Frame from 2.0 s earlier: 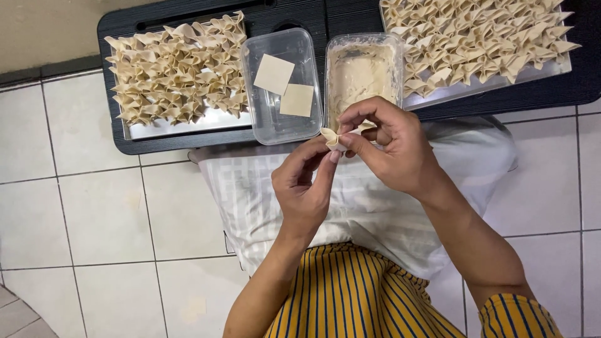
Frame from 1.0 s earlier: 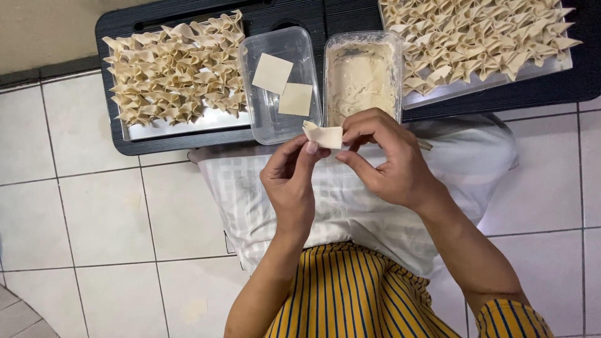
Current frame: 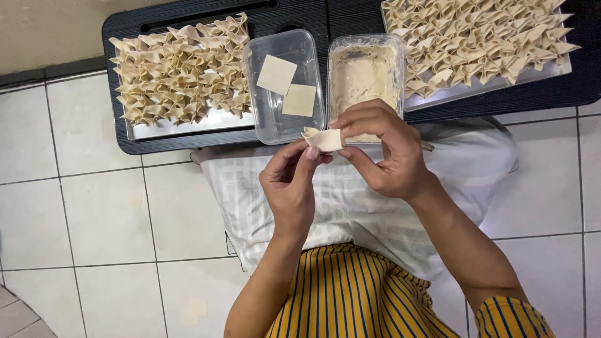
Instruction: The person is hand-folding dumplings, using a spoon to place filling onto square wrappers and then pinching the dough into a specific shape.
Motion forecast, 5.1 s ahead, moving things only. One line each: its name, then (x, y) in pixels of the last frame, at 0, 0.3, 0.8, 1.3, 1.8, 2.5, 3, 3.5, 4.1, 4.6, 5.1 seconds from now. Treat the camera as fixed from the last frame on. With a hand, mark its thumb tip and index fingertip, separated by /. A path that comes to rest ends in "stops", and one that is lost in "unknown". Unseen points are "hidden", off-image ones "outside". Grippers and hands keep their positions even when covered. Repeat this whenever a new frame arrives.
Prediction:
flower-shaped folded dumpling: (324, 139) (322, 138) (321, 139) (318, 140) (320, 141) (321, 145) (319, 152) (321, 152) (327, 159) (327, 166) (327, 166)
left hand: (314, 150)/(314, 144) (314, 148)/(313, 142) (311, 148)/(313, 142) (312, 150)/(313, 146) (313, 151)/(315, 146) (316, 155)/(316, 147) (308, 156)/(317, 148) (317, 158)/(319, 143) (326, 167)/(321, 152) (329, 171)/(322, 163) (326, 174)/(322, 164)
right hand: (334, 144)/(342, 135) (333, 145)/(336, 131) (330, 143)/(327, 130) (333, 145)/(329, 142) (328, 143)/(330, 126) (330, 146)/(335, 128) (325, 154)/(331, 151) (324, 149)/(331, 145) (334, 159)/(344, 146) (333, 165)/(343, 150) (334, 170)/(341, 150)

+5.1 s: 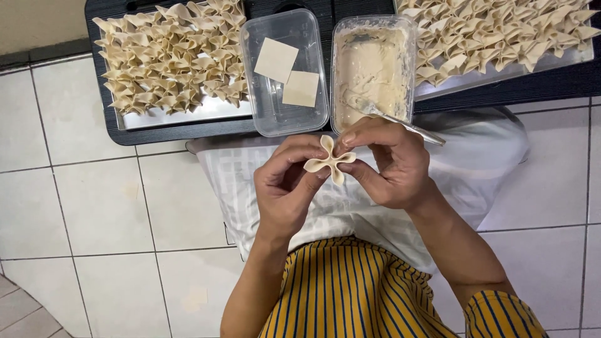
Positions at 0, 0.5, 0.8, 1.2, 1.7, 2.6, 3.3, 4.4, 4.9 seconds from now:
flower-shaped folded dumpling: (332, 161) (334, 167) (335, 165) (333, 166) (332, 161) (326, 161) (313, 159) (304, 156) (306, 157)
left hand: (330, 169)/(326, 158) (335, 172)/(331, 164) (336, 171)/(328, 163) (335, 172)/(329, 165) (332, 165)/(328, 158) (324, 165)/(324, 157) (305, 155)/(307, 145) (301, 158)/(301, 154) (303, 160)/(302, 158)
right hand: (338, 165)/(347, 143) (337, 167)/(348, 147) (337, 165)/(348, 145) (336, 166)/(344, 145) (336, 161)/(345, 142) (333, 163)/(340, 144) (319, 147)/(313, 144) (311, 156)/(304, 153) (313, 154)/(307, 153)

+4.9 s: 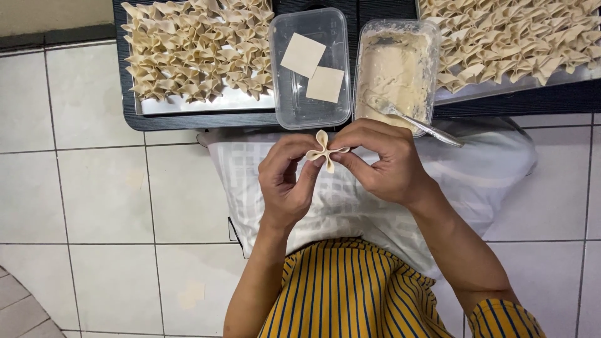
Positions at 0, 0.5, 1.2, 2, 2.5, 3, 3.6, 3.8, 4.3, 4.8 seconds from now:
flower-shaped folded dumpling: (326, 152) (323, 151) (327, 156) (324, 163) (311, 162) (292, 161) (227, 98) hidden hidden hidden
metal spoon: (414, 122) (414, 122) (414, 122) (414, 122) (414, 122) (414, 122) (414, 122) (414, 122) (414, 122) (418, 100)
left hand: (323, 155)/(321, 153) (318, 153)/(316, 147) (319, 156)/(323, 151) (292, 167)/(301, 156) (297, 173)/(302, 161) (282, 171)/(288, 156) (236, 168)/(251, 162) (232, 167)/(250, 163) (238, 158)/(253, 153) (316, 130)/(331, 130)
right hand: (333, 150)/(328, 149) (331, 153)/(328, 148) (331, 146)/(322, 127) (337, 147)/(328, 145) (327, 148)/(321, 143) (307, 153)/(303, 149) (235, 93)/(236, 96) (232, 84)/(225, 83) (249, 108)/(242, 96) (403, 109)/(404, 97)

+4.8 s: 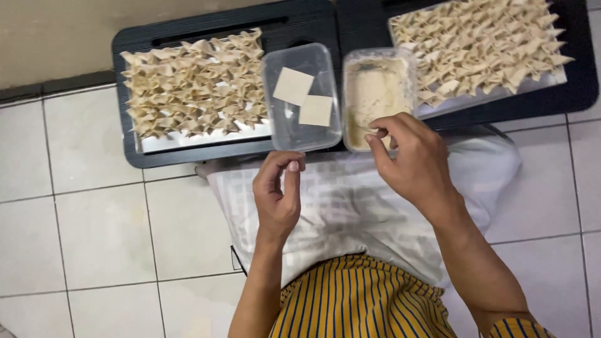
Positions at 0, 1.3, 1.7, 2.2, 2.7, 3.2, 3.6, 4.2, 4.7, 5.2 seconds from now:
square dough wrapper: (293, 86) (299, 76) (298, 76) (291, 76) (282, 100) (302, 119) (308, 125) (318, 122) (337, 123) (350, 124)
metal spoon: (380, 132) (406, 133) (403, 133) (395, 120) (395, 121) (405, 109) (409, 112) (423, 108) (423, 120) (411, 117)
left hand: (293, 159)/(306, 159) (301, 87)/(290, 73) (298, 84)/(292, 79) (297, 90)/(294, 88) (289, 84)/(289, 85) (293, 122)/(301, 125) (295, 127)/(301, 126) (307, 127)/(309, 116) (326, 131)/(335, 126) (336, 132)/(346, 123)
right hand: (371, 140)/(371, 129) (411, 148)/(409, 136) (409, 147)/(408, 137) (409, 127)/(406, 129) (407, 119)/(407, 122) (429, 107)/(421, 113) (421, 116)/(427, 117) (437, 114)/(446, 114) (437, 129)/(435, 127) (426, 119)/(430, 119)

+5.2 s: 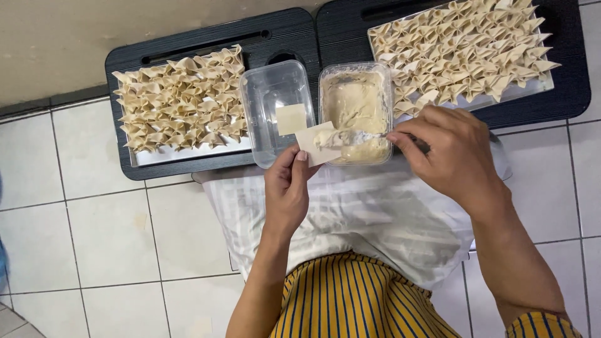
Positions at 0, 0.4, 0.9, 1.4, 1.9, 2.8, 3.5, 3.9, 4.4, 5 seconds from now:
square dough wrapper: (318, 144) (312, 143) (308, 148) (309, 142) (310, 145) (306, 148) (308, 146) (305, 145) (308, 147) (311, 151)
metal spoon: (372, 137) (371, 135) (371, 141) (364, 150) (370, 137) (369, 138) (365, 152) (364, 143) (367, 135) (367, 139)
left hand: (303, 154)/(315, 143) (304, 161)/(304, 139) (297, 159)/(309, 166) (298, 155)/(318, 153) (301, 160)/(319, 155) (295, 160)/(316, 159) (298, 155)/(319, 156) (295, 158)/(315, 151) (304, 164)/(310, 148) (296, 161)/(312, 158)
right hand: (394, 133)/(398, 133) (407, 138)/(402, 135) (404, 138)/(396, 132) (406, 151)/(386, 146) (411, 137)/(396, 131) (423, 149)/(392, 133) (417, 157)/(384, 143) (416, 149)/(387, 138) (419, 145)/(394, 133) (423, 151)/(388, 136)

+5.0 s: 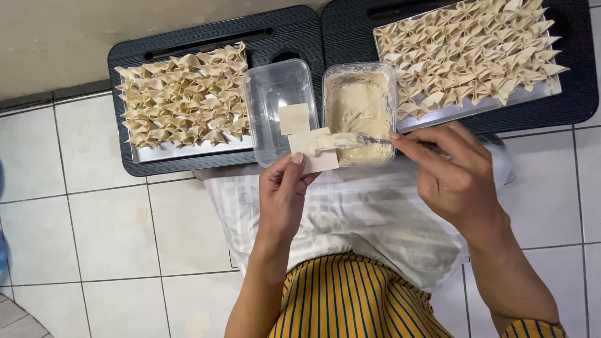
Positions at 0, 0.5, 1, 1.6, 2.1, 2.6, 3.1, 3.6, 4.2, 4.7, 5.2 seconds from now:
square dough wrapper: (314, 151) (311, 144) (311, 152) (311, 154) (309, 154) (304, 150) (305, 151) (303, 149) (313, 144) (306, 140) (314, 143)
metal spoon: (372, 140) (370, 150) (368, 153) (373, 142) (376, 146) (369, 155) (369, 153) (373, 145) (380, 136) (388, 142) (378, 151)
right hand: (428, 154)/(393, 138) (429, 156)/(401, 145) (427, 158)/(392, 147) (436, 155)/(405, 141) (434, 159)/(400, 141) (435, 161)/(398, 147) (433, 159)/(398, 146) (439, 154)/(403, 140) (441, 147)/(412, 136) (445, 150)/(412, 138) (439, 161)/(408, 149)

